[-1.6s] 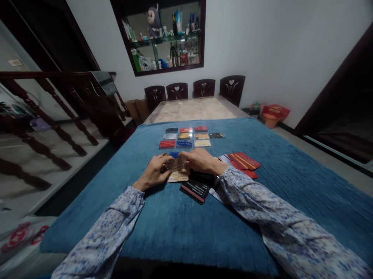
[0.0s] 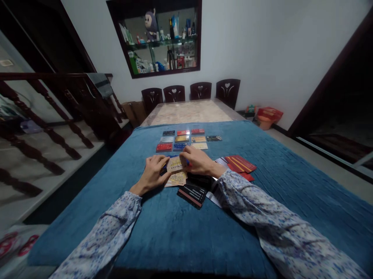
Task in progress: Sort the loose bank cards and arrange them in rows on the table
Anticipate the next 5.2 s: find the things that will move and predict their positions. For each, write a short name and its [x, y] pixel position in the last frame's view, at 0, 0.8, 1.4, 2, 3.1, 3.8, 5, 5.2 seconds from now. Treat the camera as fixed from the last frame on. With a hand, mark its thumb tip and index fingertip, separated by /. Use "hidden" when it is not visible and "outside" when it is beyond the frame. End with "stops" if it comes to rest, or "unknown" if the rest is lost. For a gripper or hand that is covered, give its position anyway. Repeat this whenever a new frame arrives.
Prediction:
beige card with printed text: [175, 164] [185, 154] [195, 146] [199, 144] stops
left hand: [169, 172]/[170, 159] [178, 161]/[181, 151] [188, 153]/[191, 148] [193, 151]/[193, 148] [193, 151]/[193, 149] [193, 148]/[194, 149] [178, 156]/[184, 154] [173, 160]/[179, 158]
right hand: [185, 167]/[181, 161] [195, 160]/[193, 155] [204, 152]/[201, 148] [207, 150]/[206, 147] [206, 150]/[207, 148] [206, 150]/[206, 148] [200, 148]/[196, 146] [195, 151]/[191, 150]

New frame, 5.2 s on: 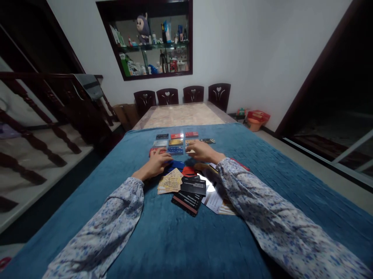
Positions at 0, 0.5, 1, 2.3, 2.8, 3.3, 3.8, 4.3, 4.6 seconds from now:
blue bank card: [177, 164] [177, 164] [174, 163] [173, 158] stops
left hand: [167, 164]/[174, 162] [165, 167]/[173, 165] [166, 167]/[173, 165] [165, 162]/[172, 162] [166, 159]/[172, 158] [164, 160]/[170, 155] stops
right hand: [189, 155]/[185, 154] [184, 166]/[178, 165] [185, 169]/[178, 165] [183, 162]/[180, 163] [184, 157]/[181, 158] [184, 158]/[179, 155] stops

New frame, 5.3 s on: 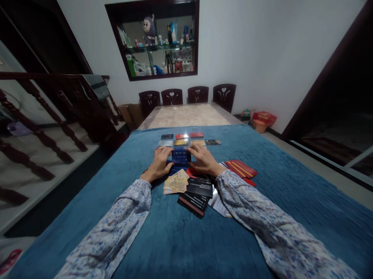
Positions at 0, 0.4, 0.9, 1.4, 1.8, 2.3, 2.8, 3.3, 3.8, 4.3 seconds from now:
blue bank card: [181, 157] [181, 156] [181, 154] [181, 149] stops
left hand: [172, 163]/[175, 151] [173, 163]/[175, 152] [174, 161]/[176, 152] [173, 155]/[175, 147] [174, 154]/[176, 149] [173, 155]/[175, 151] [173, 155]/[174, 153] [173, 156]/[176, 151] [172, 156]/[175, 150] [169, 157]/[174, 151]
right hand: [190, 161]/[184, 152] [190, 162]/[184, 152] [189, 160]/[185, 151] [188, 155]/[186, 147] [187, 155]/[187, 148] [187, 155]/[187, 150] [187, 155]/[186, 151] [188, 155]/[186, 152] [187, 156]/[185, 150] [185, 152]/[182, 148]

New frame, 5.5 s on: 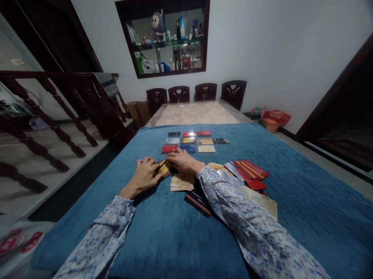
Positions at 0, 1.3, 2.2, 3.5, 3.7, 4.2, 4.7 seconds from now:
gold bank card: [164, 168] [162, 169] [161, 166] [161, 160] stops
left hand: [164, 173]/[162, 170] [161, 177]/[158, 178] [152, 168]/[157, 165] [154, 165]/[158, 163] [157, 165]/[159, 164] [155, 167]/[157, 164] [155, 167]/[156, 160]
right hand: [174, 165]/[165, 161] [169, 169]/[169, 169] [170, 160]/[167, 160] [167, 158]/[164, 158] [166, 160]/[163, 160] [169, 161]/[164, 159] [173, 164]/[167, 156]

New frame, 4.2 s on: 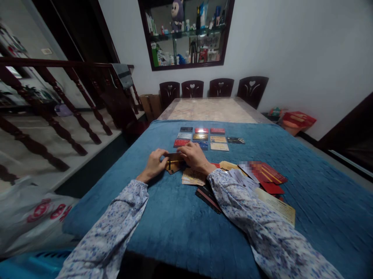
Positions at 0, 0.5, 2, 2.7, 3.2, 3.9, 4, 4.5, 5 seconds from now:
gold bank card: [175, 157] [176, 155] [176, 155] [181, 153] [188, 146] [198, 137] [198, 137] stops
left hand: [166, 158]/[169, 156] [166, 159]/[168, 152] [168, 162]/[171, 152] [172, 159]/[176, 151] [179, 151]/[183, 143] [189, 143]/[191, 137] [189, 142]/[192, 136] [192, 139]/[194, 134] [193, 140]/[195, 136]
right hand: [181, 155]/[176, 152] [185, 157]/[179, 150] [184, 161]/[184, 155] [189, 159]/[189, 153] [195, 152]/[196, 148] [204, 144]/[204, 140] [204, 143]/[204, 140] [207, 140]/[206, 137] [207, 140]/[206, 137]

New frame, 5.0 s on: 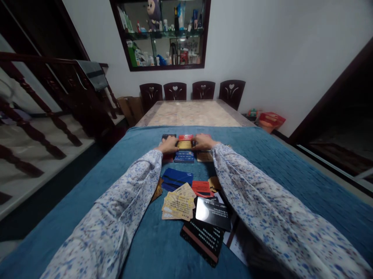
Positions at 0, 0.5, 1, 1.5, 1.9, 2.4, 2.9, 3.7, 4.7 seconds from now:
gold bank card: [159, 188] [159, 188] [159, 188] [159, 188] [159, 188] [159, 188] [159, 188] [153, 184] [150, 184]
left hand: [177, 150]/[180, 145] [177, 150]/[179, 146] [177, 150]/[179, 147] [177, 150]/[181, 145] [177, 147]/[180, 142] [173, 147]/[176, 148] [163, 160]/[167, 162] [146, 183]/[154, 181] [141, 192]/[149, 189]
right hand: [192, 150]/[192, 146] [193, 150]/[192, 147] [193, 150]/[191, 147] [192, 151]/[192, 148] [195, 150]/[193, 145] [194, 146]/[191, 147] [186, 157]/[182, 159] [163, 178]/[162, 179] [154, 194]/[156, 184]

